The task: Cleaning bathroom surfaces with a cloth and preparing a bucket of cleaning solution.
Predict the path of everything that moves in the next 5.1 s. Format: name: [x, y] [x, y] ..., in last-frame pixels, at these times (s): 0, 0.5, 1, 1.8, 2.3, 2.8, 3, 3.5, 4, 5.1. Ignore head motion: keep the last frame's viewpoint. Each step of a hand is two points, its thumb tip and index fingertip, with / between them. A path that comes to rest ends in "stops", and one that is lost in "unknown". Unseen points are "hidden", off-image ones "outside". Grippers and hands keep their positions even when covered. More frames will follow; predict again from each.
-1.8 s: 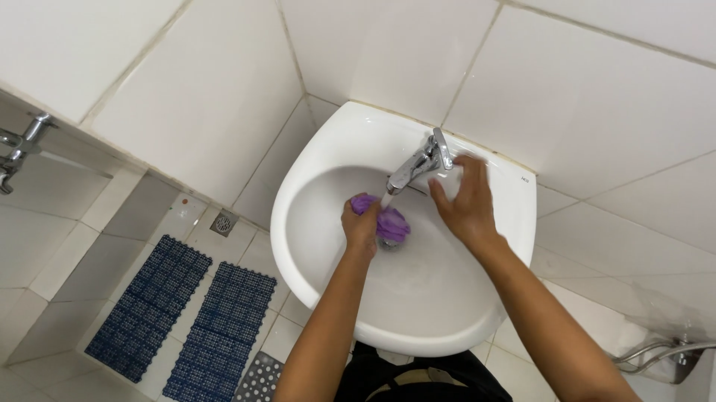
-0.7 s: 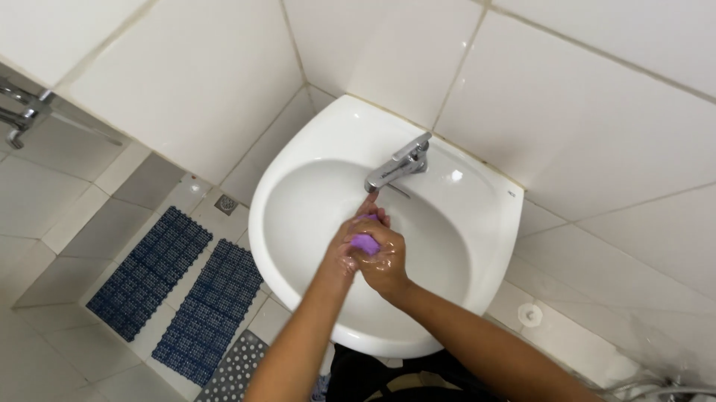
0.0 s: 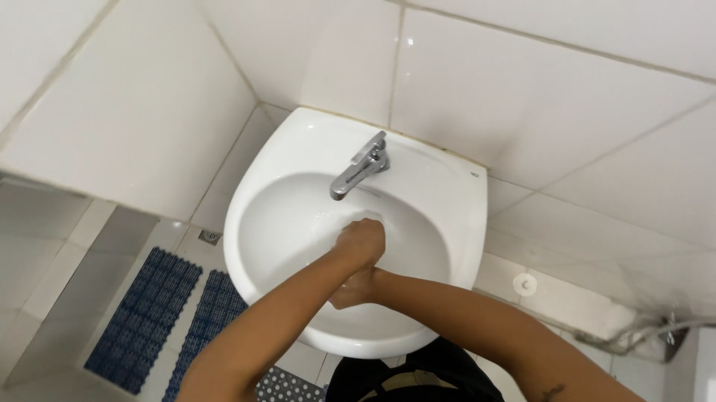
purple cloth: [353, 288] [388, 253] [592, 367] outside outside outside outside outside outside outside
left hand: [368, 248]/[366, 248] [403, 206]/[415, 221] [567, 264]/[576, 262] outside outside outside outside outside outside outside
right hand: [324, 287]/[328, 285] [389, 288]/[387, 287] outside outside outside outside outside outside outside outside

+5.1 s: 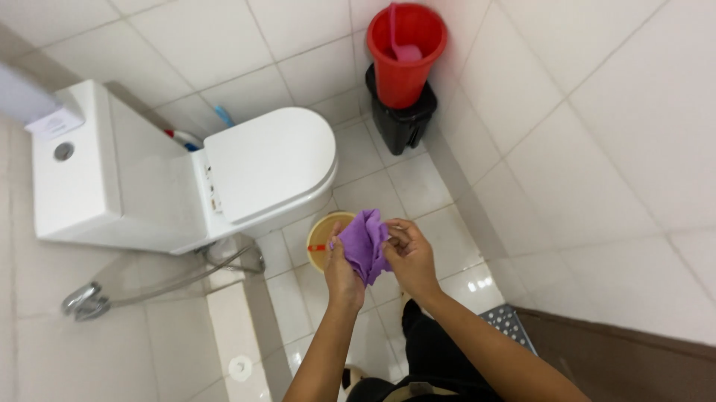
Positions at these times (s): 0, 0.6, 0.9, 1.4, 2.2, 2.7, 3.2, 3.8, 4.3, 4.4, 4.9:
purple cloth: [365, 243] [444, 156] [432, 79] outside outside hidden hidden hidden hidden hidden hidden
yellow plastic bucket: [329, 241] [329, 241] [329, 241] [329, 241] [329, 241] [329, 241] [329, 241] [329, 241] [318, 276] [319, 292] outside
red scrub brush: [318, 247] [318, 247] [318, 247] [318, 247] [318, 247] [318, 247] [318, 247] [318, 247] [319, 290] [318, 310] outside
left hand: [335, 235]/[344, 220] [436, 128]/[441, 118] [413, 78]/[417, 72] outside [336, 67]/[331, 68] [340, 205]/[337, 207] [347, 263]/[343, 262] [349, 276]/[348, 279] [364, 291]/[365, 292] [368, 301]/[371, 301] outside/[436, 391]
right hand: [380, 245]/[383, 222] [464, 143]/[460, 132] [452, 72]/[452, 71] outside [371, 17]/[366, 11] [348, 146]/[347, 150] [348, 211]/[348, 213] [334, 215]/[331, 200] [324, 253]/[325, 250] [323, 265]/[324, 263] [357, 387]/[356, 384]

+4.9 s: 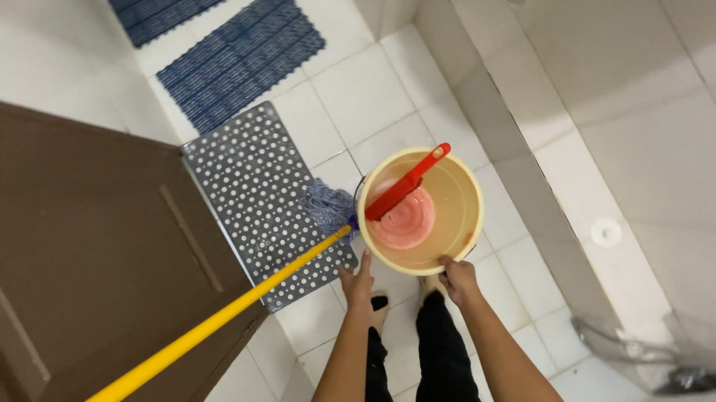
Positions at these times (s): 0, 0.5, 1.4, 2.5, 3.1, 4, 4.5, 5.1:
yellow plastic bucket: [421, 211] [374, 141] [338, 43] outside outside outside stops
red scrub brush: [406, 183] [362, 125] [338, 36] outside outside outside outside outside
left hand: [371, 252]/[340, 265] [362, 184]/[347, 180] [323, 72]/[311, 73] [261, 12]/[251, 21] outside outside outside outside
right hand: [441, 256]/[441, 260] [411, 173]/[413, 181] outside outside outside outside outside outside

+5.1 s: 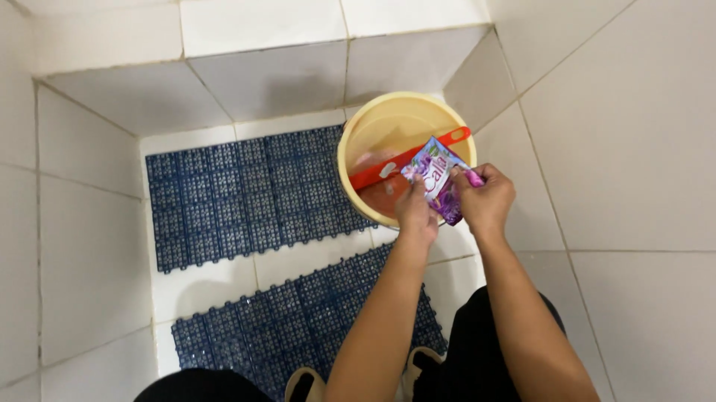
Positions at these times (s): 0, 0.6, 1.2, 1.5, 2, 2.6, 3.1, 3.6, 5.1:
purple detergent sachet: [439, 179] [463, 177] [474, 181] [520, 220] [543, 290] outside hidden hidden hidden
left hand: [421, 175]/[432, 170] [446, 172]/[453, 167] [462, 172]/[456, 178] [515, 212]/[512, 205] [535, 315]/[546, 275] [497, 199]/[503, 205] [522, 182]/[525, 204] [579, 82]/[585, 123] [491, 161]/[475, 158]
right hand: [455, 171]/[466, 182] [472, 167]/[479, 166] [484, 188]/[488, 182] [535, 225]/[536, 224] [570, 302]/[569, 297] outside outside unknown

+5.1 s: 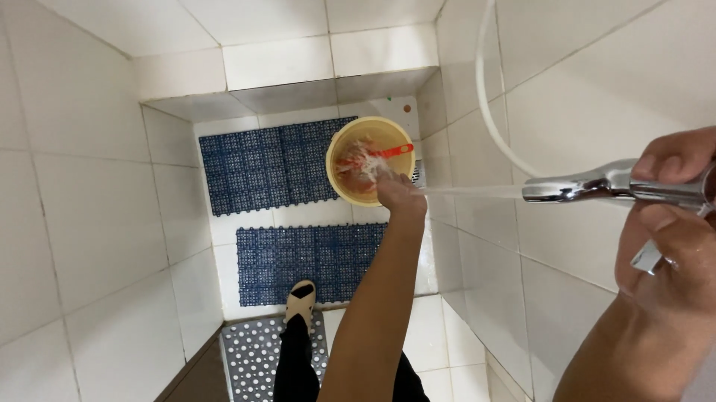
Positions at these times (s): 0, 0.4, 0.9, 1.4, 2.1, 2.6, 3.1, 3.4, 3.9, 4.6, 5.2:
yellow plastic bucket: [370, 161] [370, 161] [370, 161] [383, 148] [381, 179] [378, 177] [384, 178] [382, 180] [376, 184] [398, 174] [402, 166]
red scrub brush: [380, 154] [380, 154] [380, 154] [384, 144] [379, 179] [375, 171] [376, 179] [390, 178] [380, 186] [369, 180] [383, 186]
chrome shower tap lever: [654, 246] [656, 240] [636, 176] stops
left hand: [379, 175]/[382, 167] [378, 179]/[381, 173] [382, 173]/[385, 176] [379, 170]/[384, 169] [362, 189]/[368, 187] [354, 192]/[360, 190] [361, 205]/[349, 202] [354, 211]/[345, 195] [337, 213]/[326, 184] [351, 216]/[344, 188] [358, 211]/[353, 186]
right hand: [651, 213]/[677, 207] [659, 205]/[664, 209] [583, 251]/[612, 243] [399, 192]/[394, 184] [398, 189]/[392, 189] [401, 180]/[397, 173] [403, 190]/[401, 176] [403, 206]/[405, 189] [395, 214]/[395, 199] [398, 210]/[398, 196] [415, 206]/[412, 186]

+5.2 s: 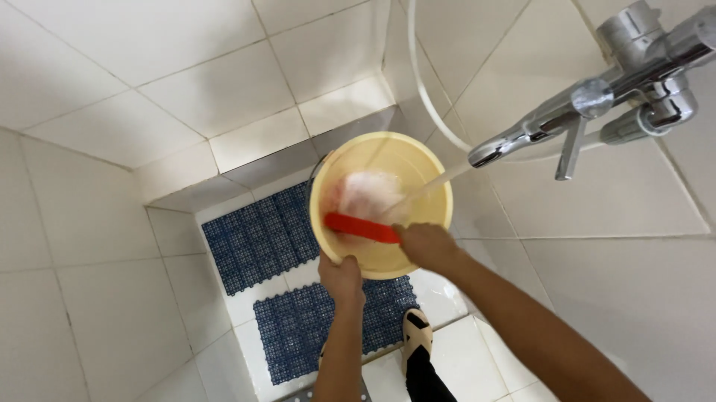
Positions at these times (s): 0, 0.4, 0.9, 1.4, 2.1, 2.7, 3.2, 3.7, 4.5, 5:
yellow plastic bucket: [381, 205] [366, 200] [368, 197] [387, 209] [396, 221] [389, 222] [390, 230] [383, 253] outside hidden
red scrub brush: [367, 229] [353, 224] [359, 223] [372, 237] [399, 237] [392, 235] [393, 242] [383, 261] [326, 379] hidden
chrome shower tap lever: [573, 143] [573, 143] [573, 143] [573, 143] [573, 143] [569, 138] [551, 123] hidden hidden hidden
left hand: [350, 260]/[339, 238] [342, 260]/[329, 237] [346, 257]/[335, 239] [358, 265]/[348, 243] [365, 275]/[354, 252] [360, 280]/[347, 256] [363, 286]/[350, 262] [367, 319]/[353, 297] outside unknown
right hand: [405, 240]/[398, 222] [390, 235]/[382, 217] [397, 234]/[390, 225] [412, 243]/[403, 233] [509, 210]/[503, 204] [559, 158]/[573, 141] [529, 129]/[543, 137] [411, 256]/[405, 244] [364, 374]/[357, 373] [399, 302]/[397, 301]

